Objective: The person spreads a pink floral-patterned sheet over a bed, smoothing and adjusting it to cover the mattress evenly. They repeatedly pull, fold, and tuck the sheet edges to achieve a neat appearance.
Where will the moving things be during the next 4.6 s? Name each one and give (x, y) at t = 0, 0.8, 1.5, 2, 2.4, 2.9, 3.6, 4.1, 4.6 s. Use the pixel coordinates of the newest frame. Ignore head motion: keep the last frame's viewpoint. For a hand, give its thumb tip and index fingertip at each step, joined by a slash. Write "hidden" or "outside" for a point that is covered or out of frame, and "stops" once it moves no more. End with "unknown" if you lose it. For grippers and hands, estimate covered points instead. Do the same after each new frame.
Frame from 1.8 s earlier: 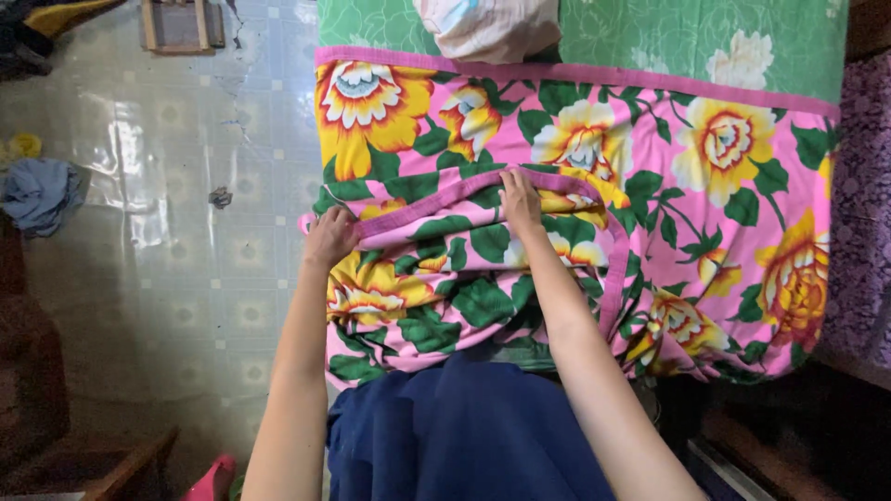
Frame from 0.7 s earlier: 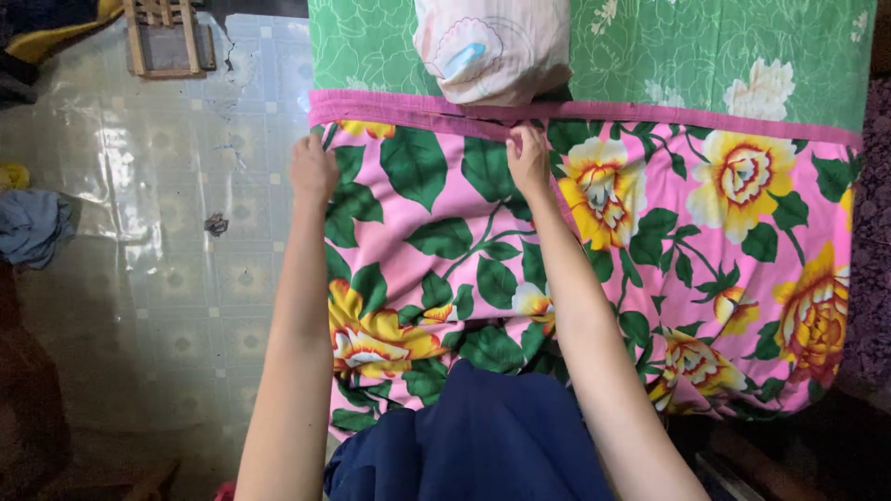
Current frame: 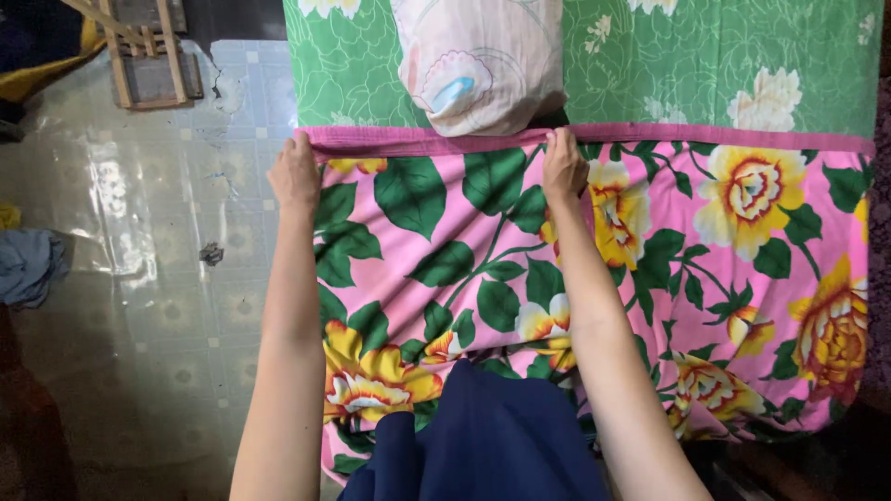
pink floral sheet: (585, 285) (585, 277) (584, 272) (567, 272) (570, 263) (567, 267) stops
left hand: (311, 158)/(304, 147) (364, 201)/(337, 177) (467, 239)/(458, 213) (485, 203)/(474, 174) (483, 203)/(468, 168) (508, 244)/(496, 218) (512, 277)/(502, 244) (508, 280)/(501, 255) (497, 243)/(483, 231)
right hand: (550, 134)/(553, 134) (539, 181)/(560, 159) (633, 243)/(636, 236) (641, 213)/(658, 211) (619, 220)/(638, 208) (631, 282)/(651, 283) (712, 242)/(726, 256) (702, 219)/(715, 203) (689, 198)/(697, 183)

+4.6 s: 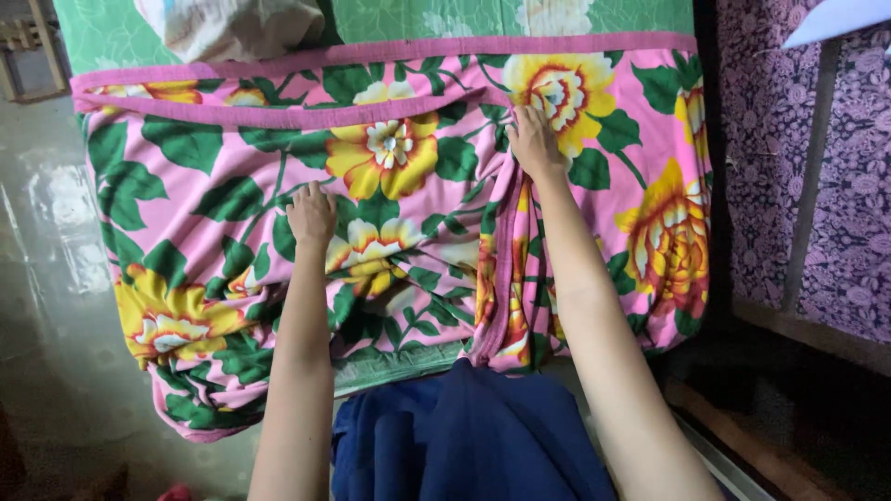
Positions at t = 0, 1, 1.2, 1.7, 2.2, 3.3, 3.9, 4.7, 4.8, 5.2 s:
pink floral sheet: (401, 216) (404, 223) (408, 219) (406, 227) (402, 229) (396, 220) (383, 223) (373, 213) (368, 212) (364, 213)
left hand: (333, 195)/(318, 184) (323, 120)/(305, 99) (327, 114)/(309, 89) (348, 136)/(318, 97) (358, 161)/(333, 139) (390, 202)/(365, 177) (390, 199)/(371, 175) (427, 134)/(409, 117) (432, 122)/(411, 105) (432, 92)/(404, 60)
right hand: (509, 126)/(515, 109) (504, 54)/(503, 55) (518, 43)/(517, 48) (502, 64)/(515, 63) (507, 142)/(530, 132) (508, 189)/(509, 195) (587, 120)/(605, 132) (573, 79)/(584, 59) (571, 74)/(580, 63) (594, 34)/(599, 39)

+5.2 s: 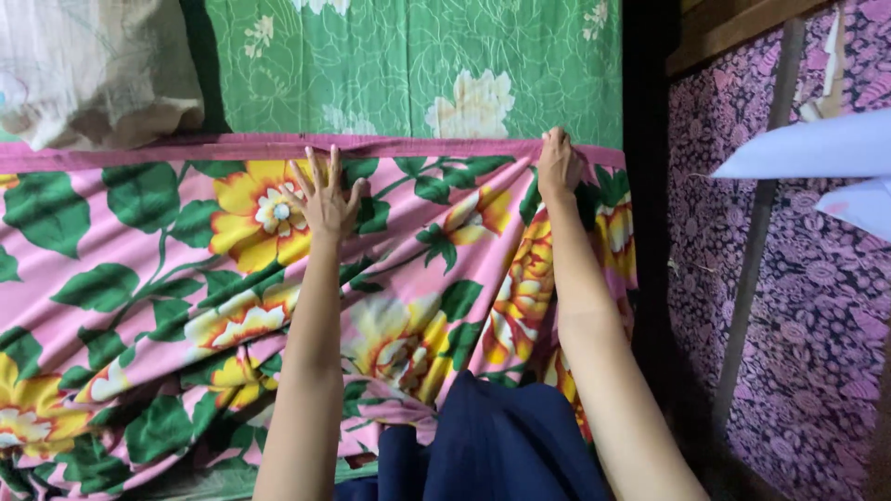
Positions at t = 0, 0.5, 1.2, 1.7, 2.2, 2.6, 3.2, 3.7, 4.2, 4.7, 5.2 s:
pink floral sheet: (271, 309) (257, 325) (248, 324) (259, 321) (265, 315) (277, 316) (300, 305) (297, 300) (296, 303) (296, 311) (311, 318)
left hand: (363, 181)/(334, 146) (357, 185)/(317, 144) (363, 186)/(324, 147) (365, 184)/(324, 144) (361, 177)/(323, 141) (386, 201)/(360, 176) (443, 259)/(422, 237) (453, 260)/(435, 238) (430, 249)/(426, 240) (440, 239)/(428, 224) (436, 234)/(425, 225)
right hand: (545, 134)/(551, 138) (538, 153)/(543, 153) (557, 190)/(562, 198) (563, 188)/(564, 196) (560, 184)/(560, 191) (556, 180)/(557, 185) (541, 232)/(547, 233) (574, 215)/(569, 221) (644, 192)/(649, 184) (610, 212)/(615, 206) (692, 145)/(691, 143)

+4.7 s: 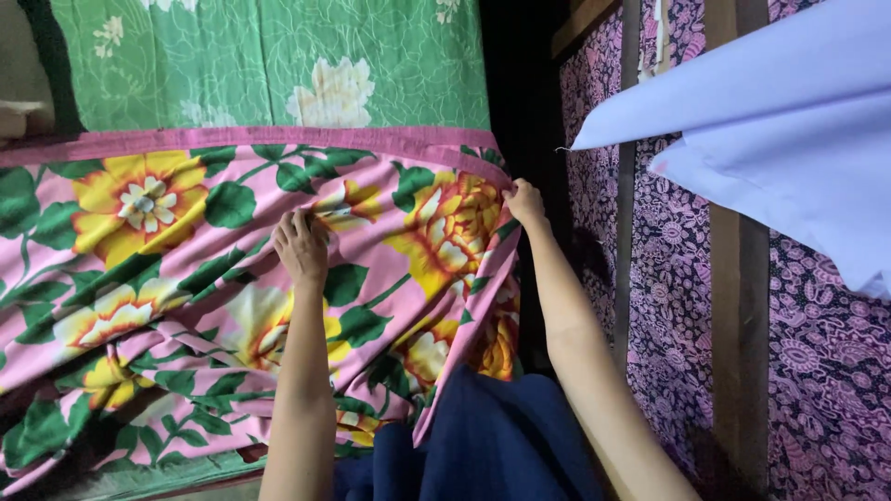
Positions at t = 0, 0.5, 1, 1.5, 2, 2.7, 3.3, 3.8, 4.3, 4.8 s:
pink floral sheet: (160, 303) (155, 307) (154, 312) (160, 309) (172, 295) (169, 291) (171, 284) (188, 275) (180, 304) (178, 272)
left hand: (318, 224)/(301, 208) (311, 218)/(296, 210) (343, 243)/(311, 226) (336, 256)/(321, 241) (325, 285)/(306, 275) (309, 334)/(299, 342) (302, 365)/(287, 371) (303, 369)/(292, 372) (251, 413)/(247, 421) (287, 394)/(260, 400)
right hand: (505, 189)/(512, 184) (553, 114)/(552, 112) (515, 187)/(518, 192) (531, 175)/(539, 181) (510, 215)/(519, 229) (514, 266)/(523, 272) (531, 274)/(537, 274) (487, 337)/(500, 326) (545, 321)/(553, 325) (518, 328)/(522, 327)

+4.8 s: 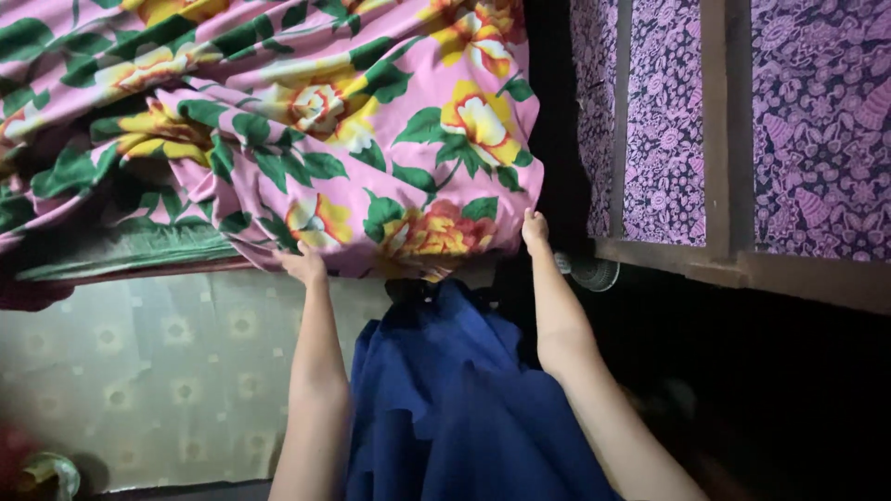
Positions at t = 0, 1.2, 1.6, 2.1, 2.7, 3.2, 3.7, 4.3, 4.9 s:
pink floral sheet: (209, 84) (221, 96) (221, 95) (218, 91) (220, 93) (215, 100) (215, 99) (222, 106) (228, 124)
left hand: (301, 238)/(274, 242) (299, 263)/(276, 266) (314, 239)/(277, 228) (310, 266)/(299, 262) (330, 254)/(315, 232) (277, 238)/(262, 227) (185, 221)/(164, 180) (131, 264)/(126, 271) (133, 272)/(129, 268)
right hand: (527, 206)/(530, 213) (535, 195)/(547, 193) (520, 207)/(536, 208) (538, 211)/(545, 212) (558, 207)/(576, 206) (475, 183)/(483, 170) (369, 187)/(370, 179) (364, 206)/(365, 186) (328, 211)/(334, 203)

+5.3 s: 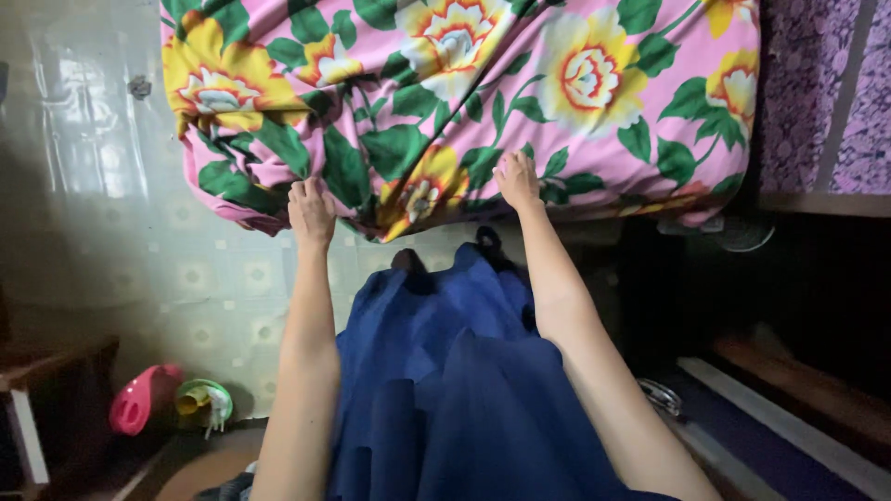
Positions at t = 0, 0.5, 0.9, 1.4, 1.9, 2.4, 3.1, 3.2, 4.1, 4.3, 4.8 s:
pink floral sheet: (459, 67) (457, 68) (454, 69) (473, 82) (473, 107) (455, 118) (482, 103) (492, 110) (477, 107) (473, 103) (476, 90)
left hand: (325, 197)/(316, 181) (320, 181)/(317, 175) (318, 192)/(301, 190) (279, 211)/(272, 210) (260, 219)/(252, 219) (196, 248)/(183, 253) (268, 242)/(286, 248) (249, 250)/(266, 259) (232, 214)/(232, 221) (224, 195)/(223, 197) (243, 147)/(233, 142)
right hand: (495, 170)/(503, 159) (475, 191)/(491, 165) (475, 194)/(488, 171) (440, 206)/(450, 211) (387, 237)/(391, 223) (390, 239)/(397, 236) (444, 226)/(442, 234) (459, 223)/(451, 227) (474, 210)/(492, 209) (456, 191)/(473, 184) (423, 137)/(433, 123)

